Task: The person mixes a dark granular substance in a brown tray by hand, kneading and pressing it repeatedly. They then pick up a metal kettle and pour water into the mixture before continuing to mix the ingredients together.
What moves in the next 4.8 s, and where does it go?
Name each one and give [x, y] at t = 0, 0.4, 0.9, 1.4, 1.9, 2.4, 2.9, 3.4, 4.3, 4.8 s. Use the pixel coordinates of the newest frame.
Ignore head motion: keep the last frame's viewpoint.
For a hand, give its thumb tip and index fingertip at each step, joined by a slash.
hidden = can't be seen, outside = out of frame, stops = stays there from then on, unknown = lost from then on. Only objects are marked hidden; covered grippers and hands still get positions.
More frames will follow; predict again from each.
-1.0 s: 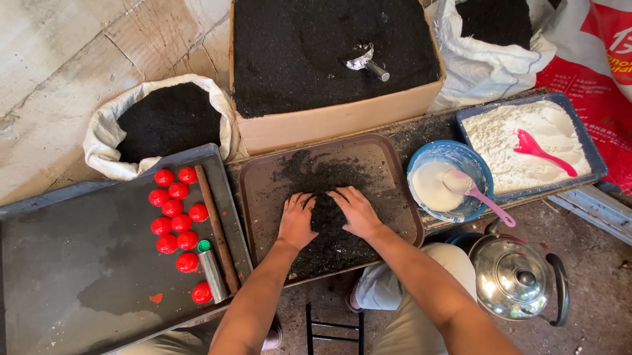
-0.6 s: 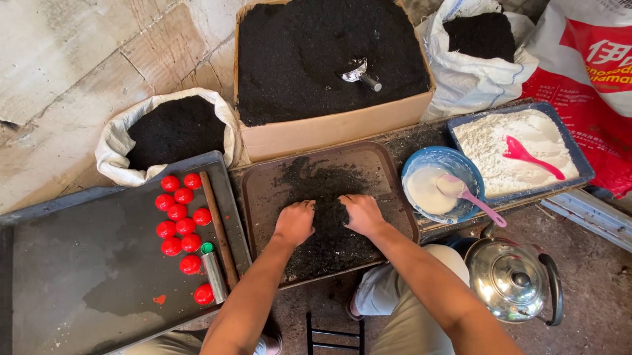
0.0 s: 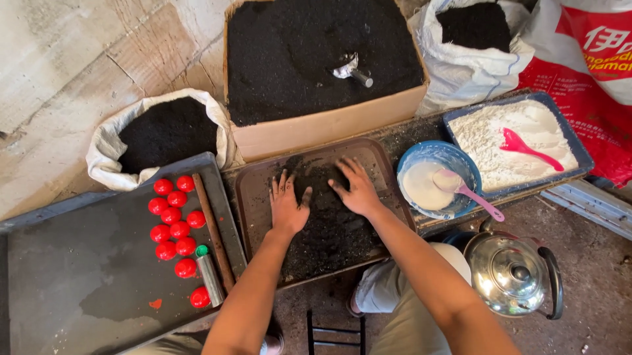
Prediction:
left hand: [309, 187]/[295, 175] [325, 204]/[316, 183] [316, 203]/[312, 194] [310, 232]/[281, 200] [322, 215]/[312, 194] [319, 209]/[312, 206] [310, 214]/[304, 199] [338, 247]/[307, 202] [317, 231]/[315, 205] [310, 218]/[286, 196]
right hand: [328, 182]/[335, 163] [329, 204]/[325, 178] [334, 202]/[328, 190] [340, 239]/[348, 185] [315, 244]/[314, 192] [326, 238]/[321, 208] [328, 227]/[325, 205] [305, 211]/[305, 180] [329, 208]/[331, 198] [335, 217]/[340, 188]

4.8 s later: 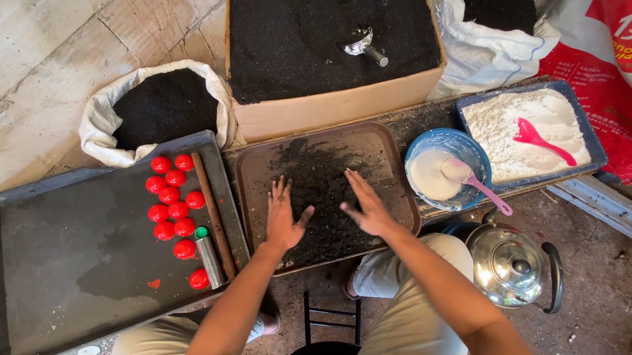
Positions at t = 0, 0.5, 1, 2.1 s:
left hand: [315, 205]/[290, 181] [324, 201]/[315, 189] [315, 186]/[308, 187] [297, 221]/[279, 212]
right hand: [342, 205]/[347, 175] [324, 219]/[324, 186] [329, 206]/[330, 191] [358, 211]/[369, 194]

